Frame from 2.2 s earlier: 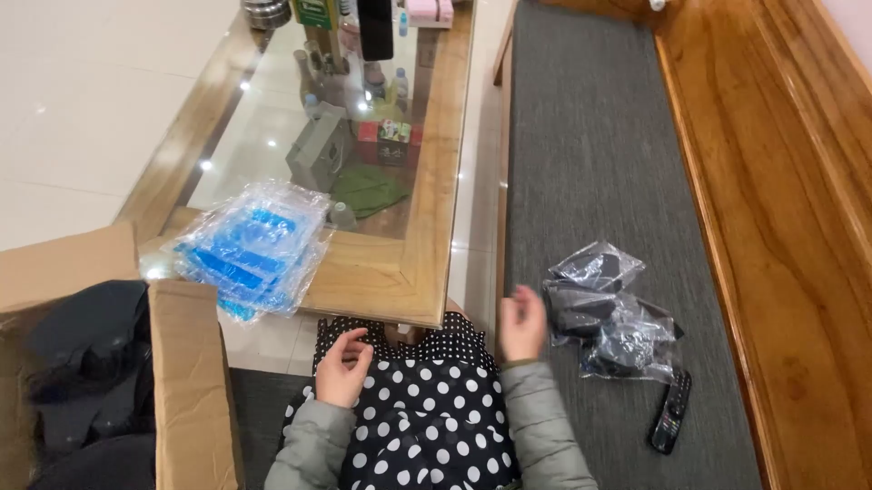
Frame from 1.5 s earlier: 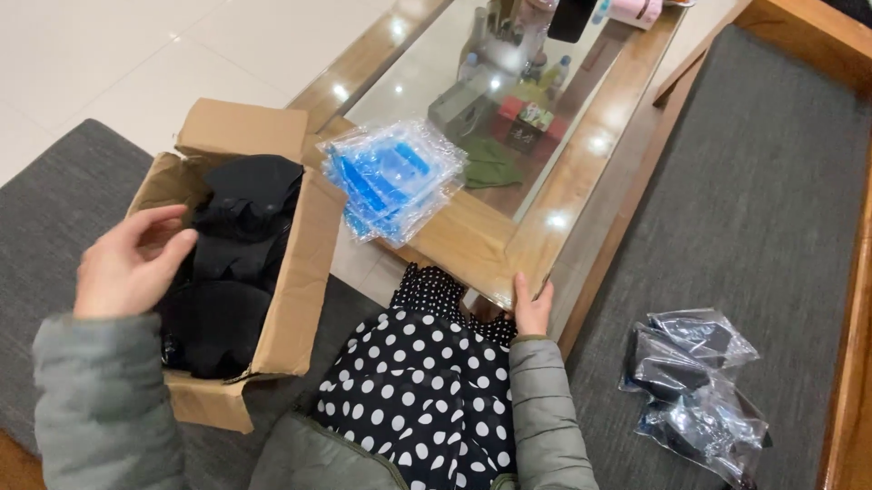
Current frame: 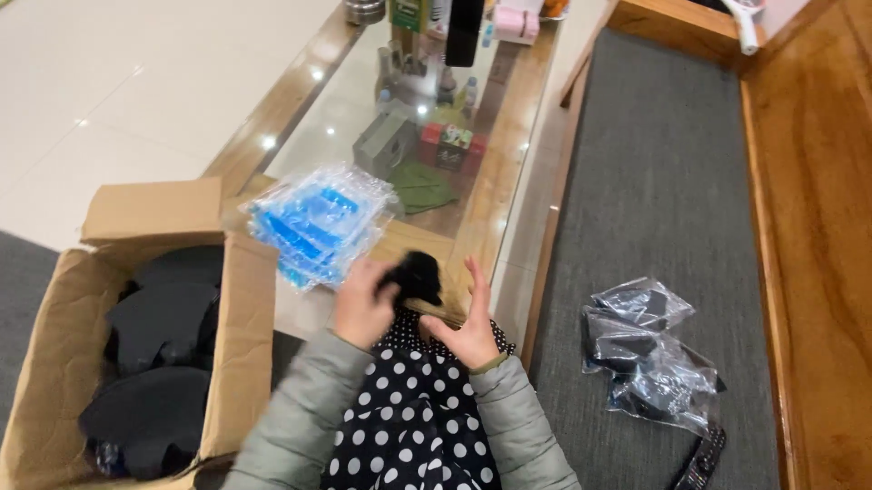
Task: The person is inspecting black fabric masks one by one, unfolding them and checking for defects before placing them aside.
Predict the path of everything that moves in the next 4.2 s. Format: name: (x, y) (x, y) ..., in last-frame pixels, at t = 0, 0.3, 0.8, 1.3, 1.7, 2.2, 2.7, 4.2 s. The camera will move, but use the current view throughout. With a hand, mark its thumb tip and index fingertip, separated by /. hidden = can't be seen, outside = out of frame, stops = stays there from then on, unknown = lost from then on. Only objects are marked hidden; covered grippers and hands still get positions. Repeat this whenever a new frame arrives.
stack of black masks: (413, 279) (452, 289) (442, 285) (445, 290) (443, 292) (422, 285) (410, 294) (393, 303)
left hand: (394, 287)/(397, 268) (436, 294)/(447, 275) (420, 302)/(444, 251) (439, 310)/(448, 259) (417, 310)/(439, 262) (437, 321)/(436, 300) (425, 313)/(421, 300) (410, 320)/(398, 303)
right hand: (421, 318)/(472, 256) (445, 299)/(460, 274) (451, 300)/(455, 276) (455, 301)/(459, 277) (456, 303)/(455, 284) (444, 303)/(462, 273) (435, 310)/(458, 277) (477, 288)/(491, 289)

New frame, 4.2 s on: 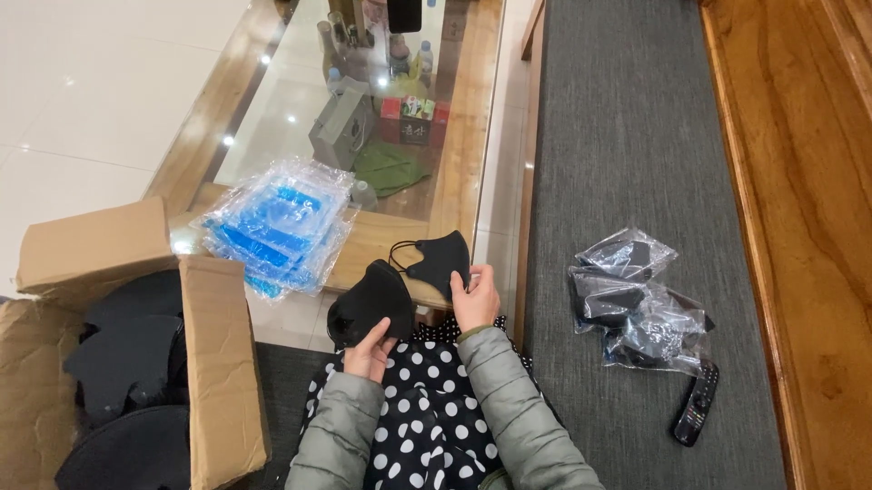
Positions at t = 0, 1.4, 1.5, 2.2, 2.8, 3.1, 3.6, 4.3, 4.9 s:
black fabric mask: hidden hidden hidden hidden (385, 292) (397, 294) (438, 263) stops
right hand: (455, 276)/(470, 275) (411, 305)/(408, 286) (410, 309)/(408, 286) (404, 314)/(397, 294) (403, 317)/(401, 311) (424, 294)/(427, 289) (455, 276)/(463, 272) (450, 275)/(453, 266) (454, 276)/(453, 264)

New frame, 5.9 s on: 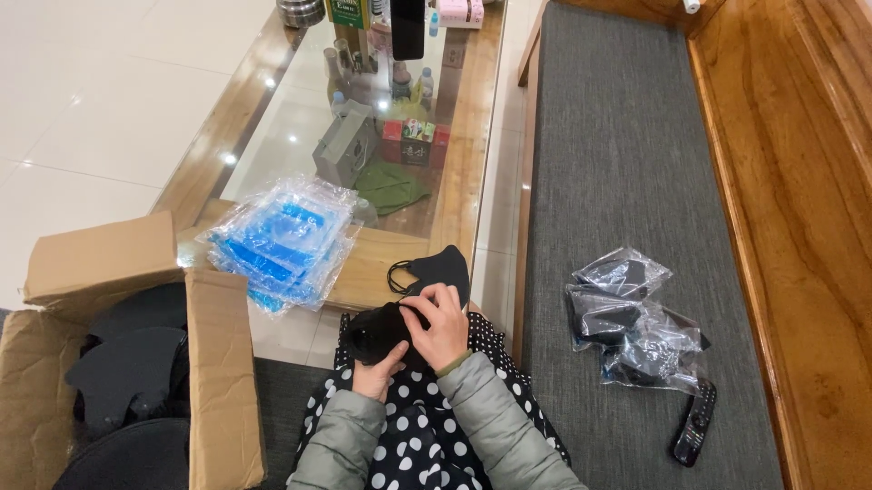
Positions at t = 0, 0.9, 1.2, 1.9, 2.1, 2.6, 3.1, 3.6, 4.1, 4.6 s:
black fabric mask: hidden (405, 285) (436, 270) stops
left hand: (405, 344)/(392, 326) (384, 337)/(369, 319) (374, 333)/(361, 316) (379, 334)/(366, 316) (383, 333)/(369, 315) (384, 332)/(372, 316) (397, 337)/(382, 317) (397, 337)/(383, 318) (395, 330)/(374, 316) (402, 333)/(376, 321)
right hand: (403, 305)/(403, 304) (429, 296)/(433, 288) (454, 285)/(458, 281) (454, 283)/(469, 266) (447, 288)/(452, 273) (447, 289)/(451, 273) (447, 289)/(450, 272) (414, 304)/(416, 284) (412, 320)/(413, 298) (408, 318)/(411, 289)

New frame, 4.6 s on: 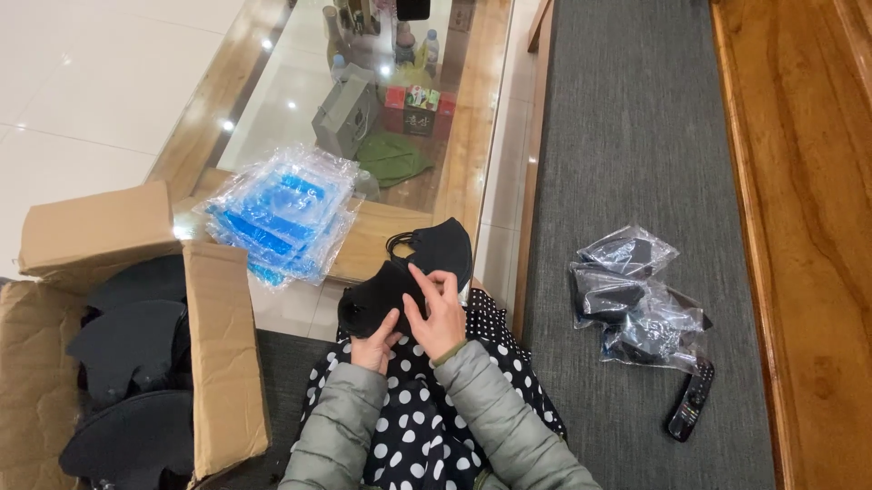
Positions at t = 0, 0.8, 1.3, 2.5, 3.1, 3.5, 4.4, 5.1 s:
stack of black masks: (379, 299) (371, 305) (358, 301) (368, 290) (386, 302) (372, 296) (352, 291) (365, 290)
black fabric mask: hidden (394, 289) (434, 243) (435, 246) (441, 233) (441, 233) hidden hidden
left hand: (401, 309)/(375, 296) (397, 315)/(391, 302) (374, 315)/(366, 303) (379, 303)/(373, 291) (400, 313)/(390, 301) (392, 304)/(381, 294) (363, 302)/(351, 289) (375, 301)/(366, 288)
right hand: (407, 295)/(410, 266) (409, 311)/(411, 300) (447, 260)/(454, 258) (447, 269)/(458, 251) (411, 266)/(414, 256) (401, 281)/(404, 272) (458, 267)/(466, 260) (452, 267)/(454, 248)

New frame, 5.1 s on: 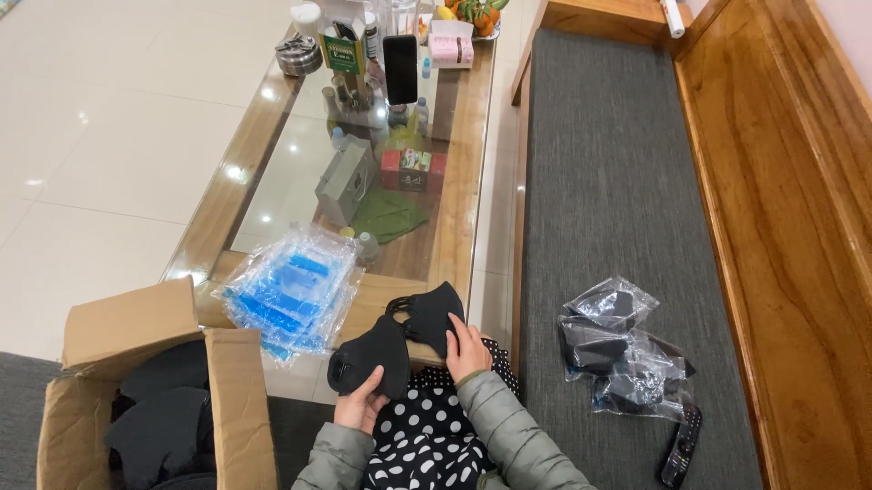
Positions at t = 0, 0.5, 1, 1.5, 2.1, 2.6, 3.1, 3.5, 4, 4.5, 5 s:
stack of black masks: (371, 359) (373, 358) (384, 367) (387, 371) (371, 364) (347, 356) (360, 356) (364, 355) (369, 354) (389, 371) (372, 362)
black fabric mask: hidden hidden hidden hidden (382, 357) (433, 313) (435, 314) (431, 313) (431, 312) (436, 307) (436, 307)
left hand: (380, 371)/(371, 356) (380, 369)/(372, 355) (396, 374)/(388, 359) (402, 377)/(396, 365) (392, 374)/(386, 358) (363, 372)/(348, 356) (375, 373)/(363, 356) (378, 373)/(367, 356) (380, 370)/(370, 353) (404, 379)/(398, 363) (390, 371)/(381, 359)
right hand: (449, 332)/(450, 312) (449, 332)/(450, 313) (418, 333)/(418, 313) (408, 343)/(406, 337) (406, 356)/(401, 349) (454, 321)/(458, 318) (453, 325)/(462, 313) (451, 324)/(456, 307) (450, 324)/(455, 306) (410, 335)/(409, 319) (401, 356)/(404, 345)

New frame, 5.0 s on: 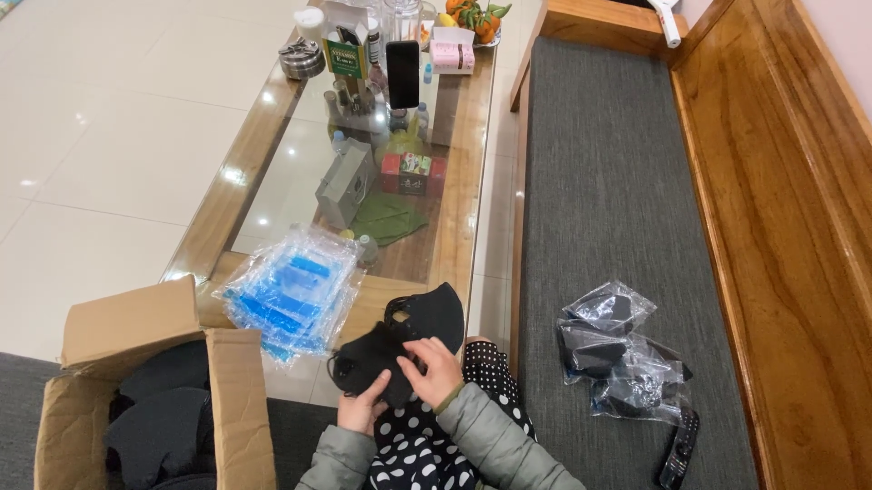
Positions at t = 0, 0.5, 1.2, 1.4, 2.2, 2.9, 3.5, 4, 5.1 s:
stack of black masks: (371, 363) (363, 368) (346, 357) (349, 357) (359, 355) (389, 368) (371, 358) (354, 359) (354, 356)
black fabric mask: hidden (392, 333) (428, 309) (430, 310) (428, 311) (437, 302) (437, 302) (437, 302) hidden
black fabric mask: hidden hidden hidden hidden hidden hidden hidden (407, 319) (425, 313)
left hand: (388, 373)/(379, 361) (380, 372)/(369, 354) (359, 369)/(347, 356) (363, 368)/(348, 356) (372, 367)/(359, 352) (400, 375)/(393, 359) (385, 367)/(377, 354) (372, 368)/(360, 353) (367, 367)/(355, 355)
right hand: (400, 357)/(402, 346) (417, 339)/(416, 335) (452, 320)/(455, 317) (453, 321)/(456, 314) (443, 328)/(446, 309) (411, 332)/(410, 319) (398, 363)/(401, 350) (425, 329)/(426, 322) (445, 326)/(446, 307)

